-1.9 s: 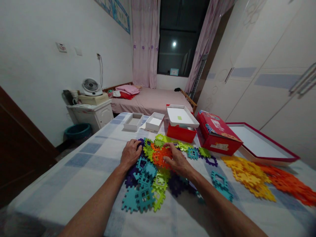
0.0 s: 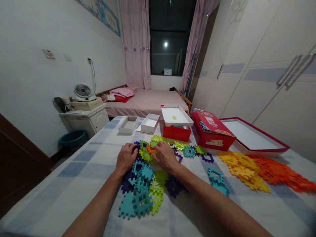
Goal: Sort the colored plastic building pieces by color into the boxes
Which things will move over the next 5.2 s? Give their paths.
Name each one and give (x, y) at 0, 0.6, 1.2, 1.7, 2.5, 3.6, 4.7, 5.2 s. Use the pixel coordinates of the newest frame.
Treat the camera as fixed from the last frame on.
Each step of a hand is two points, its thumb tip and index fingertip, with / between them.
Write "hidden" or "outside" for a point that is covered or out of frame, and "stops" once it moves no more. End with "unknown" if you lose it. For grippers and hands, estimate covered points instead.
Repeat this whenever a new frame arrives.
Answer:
small orange building piece: (151, 150) (163, 143) (173, 164) (200, 157) hidden hidden hidden hidden
orange triangular building piece: (173, 168) (173, 168) (172, 166) (201, 159) hidden hidden hidden hidden
solid lime green square piece: (201, 150) (201, 150) (201, 150) (201, 150) (201, 150) (193, 153) (216, 178) (221, 194)
teal square frame piece: (216, 175) (216, 175) (216, 175) (216, 175) (216, 175) (216, 175) (218, 186) hidden
right hand: (154, 154)/(153, 152) (163, 143)/(161, 148) (172, 171)/(173, 165) (205, 159)/(204, 160) (235, 158)/(231, 154) (196, 154)/(194, 151) (217, 178)/(218, 175) (222, 196)/(216, 185)

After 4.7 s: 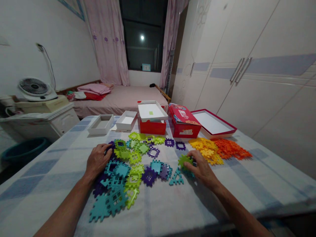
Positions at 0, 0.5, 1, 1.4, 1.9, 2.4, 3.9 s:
solid lime green square piece: (185, 162) (188, 174) (180, 183) (200, 177) (257, 170) (269, 174) (269, 174)
teal triangular piece: (177, 178) (177, 178) (179, 174) (189, 174) hidden hidden hidden
right hand: (186, 162)/(187, 159) (189, 176)/(185, 168) (182, 189)/(175, 167) (202, 179)/(199, 169) (262, 163)/(263, 162) (239, 153)/(240, 154) (165, 178)/(164, 163)

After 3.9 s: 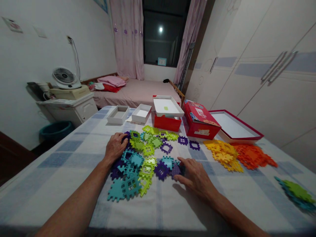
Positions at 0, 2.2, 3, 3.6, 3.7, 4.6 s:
solid lime green square piece: (298, 191) (300, 179) hidden hidden hidden hidden
solid purple square piece: (176, 169) (182, 167) stops
bunch of teal building pieces: (168, 162) (168, 162) (166, 160) (164, 153) (150, 162) (132, 170)
right hand: (177, 174)/(176, 160) (295, 174)/(305, 173) (170, 167)/(161, 158) (168, 150)/(166, 152) (156, 155)/(153, 156) (138, 168)/(136, 164)

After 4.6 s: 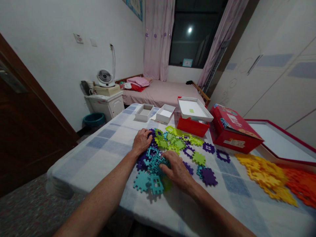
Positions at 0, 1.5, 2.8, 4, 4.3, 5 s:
solid purple square piece: (209, 176) (209, 176) (206, 172) hidden hidden (187, 172)
bunch of teal building pieces: (158, 166) outside hidden hidden hidden hidden
bunch of teal frame and square pieces: hidden hidden (200, 169) (158, 159) (156, 170) (147, 180)
right hand: (162, 165)/(161, 161) outside (201, 173)/(204, 168) (163, 158)/(160, 152) (161, 164)/(158, 165) (154, 182)/(152, 173)

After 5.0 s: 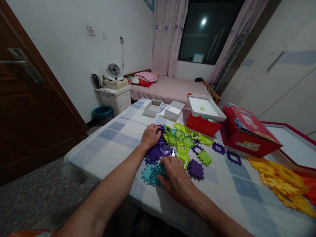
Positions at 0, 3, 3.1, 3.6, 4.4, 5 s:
small teal building pieces: hidden hidden hidden (177, 133) (180, 136) (166, 127)
left hand: (160, 131)/(161, 128) (159, 130)/(160, 129) (159, 130)/(160, 129) (157, 126)/(157, 127) (162, 135)/(168, 136) (160, 131)/(161, 128)
right hand: (162, 176)/(160, 168) (299, 177)/(298, 169) (262, 165)/(259, 157) (180, 143)/(178, 140) (184, 137)/(183, 135) (169, 128)/(168, 128)

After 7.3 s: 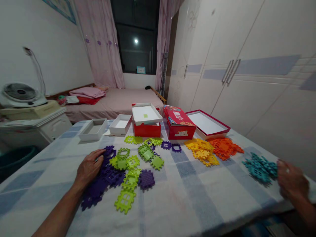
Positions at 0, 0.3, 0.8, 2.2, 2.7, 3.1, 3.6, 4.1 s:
bunch of lime green pieces: (146, 152) (146, 152) (146, 152) (140, 145) (118, 161) (117, 161) hidden hidden
purple square frame piece: (109, 152) (109, 152) (109, 152) (109, 152) (109, 152) (107, 152) (107, 155) (99, 155)
left hand: (103, 155)/(106, 151) (103, 156)/(106, 151) (103, 155)/(107, 150) (103, 155)/(108, 151) (100, 153)/(103, 147) (97, 152)/(99, 147) (96, 154)/(100, 149) (84, 150)/(92, 146)
right hand: (278, 159)/(273, 154) (211, 147)/(208, 142) (155, 142)/(159, 140) (138, 146)/(140, 142) (110, 156)/(113, 148) (107, 150)/(112, 148) (110, 157)/(110, 154) (106, 154)/(102, 151)

